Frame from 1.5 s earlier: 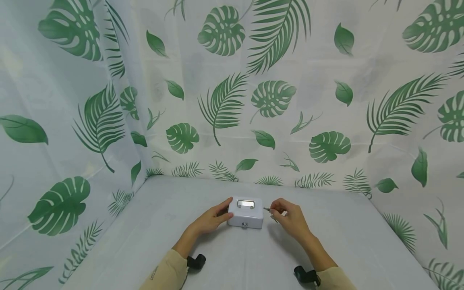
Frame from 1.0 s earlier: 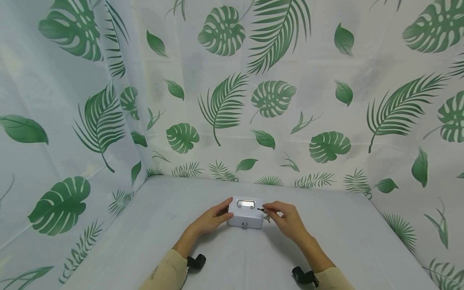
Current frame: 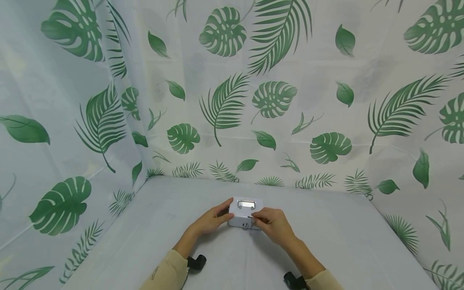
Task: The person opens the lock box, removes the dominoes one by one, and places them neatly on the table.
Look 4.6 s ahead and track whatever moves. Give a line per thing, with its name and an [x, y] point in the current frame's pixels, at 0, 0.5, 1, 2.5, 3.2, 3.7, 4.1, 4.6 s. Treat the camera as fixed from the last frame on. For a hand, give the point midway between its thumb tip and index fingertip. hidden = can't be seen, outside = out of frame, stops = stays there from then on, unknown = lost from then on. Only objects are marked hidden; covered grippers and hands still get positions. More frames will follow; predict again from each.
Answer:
small silver keys on a ring: [252, 220] [250, 225] [250, 229] stops
right hand: [260, 217] [257, 225] [257, 228] [256, 230] [253, 231] stops

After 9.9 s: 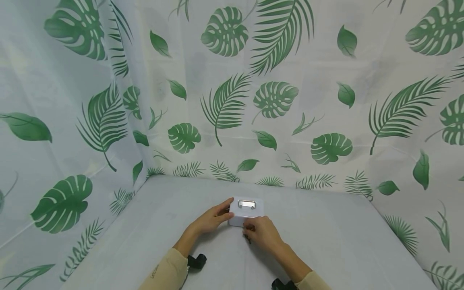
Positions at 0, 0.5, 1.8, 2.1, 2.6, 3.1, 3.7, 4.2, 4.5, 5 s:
right hand: [251, 230] [252, 231] [252, 232] [252, 232] [252, 232] [253, 233] [253, 224] [258, 209] [260, 202] [263, 209]

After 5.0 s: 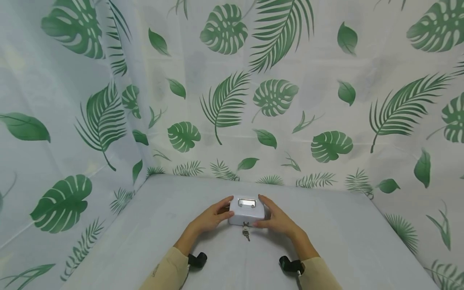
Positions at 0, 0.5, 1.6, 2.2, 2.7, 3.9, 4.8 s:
left hand: [241, 204] [245, 205] [242, 208] [242, 206] [242, 202] [241, 190] [240, 190]
right hand: [263, 208] [264, 208] [268, 210] [268, 209] [269, 205] [270, 194] [272, 196]

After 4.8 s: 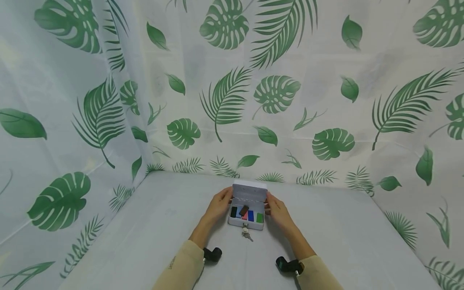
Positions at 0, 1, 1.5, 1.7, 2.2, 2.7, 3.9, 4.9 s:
left hand: [241, 188] [241, 189] [241, 189] [241, 189] [242, 191] [243, 197] [244, 208] [244, 207]
right hand: [273, 194] [273, 194] [273, 194] [273, 195] [273, 194] [275, 193] [273, 191] [261, 197]

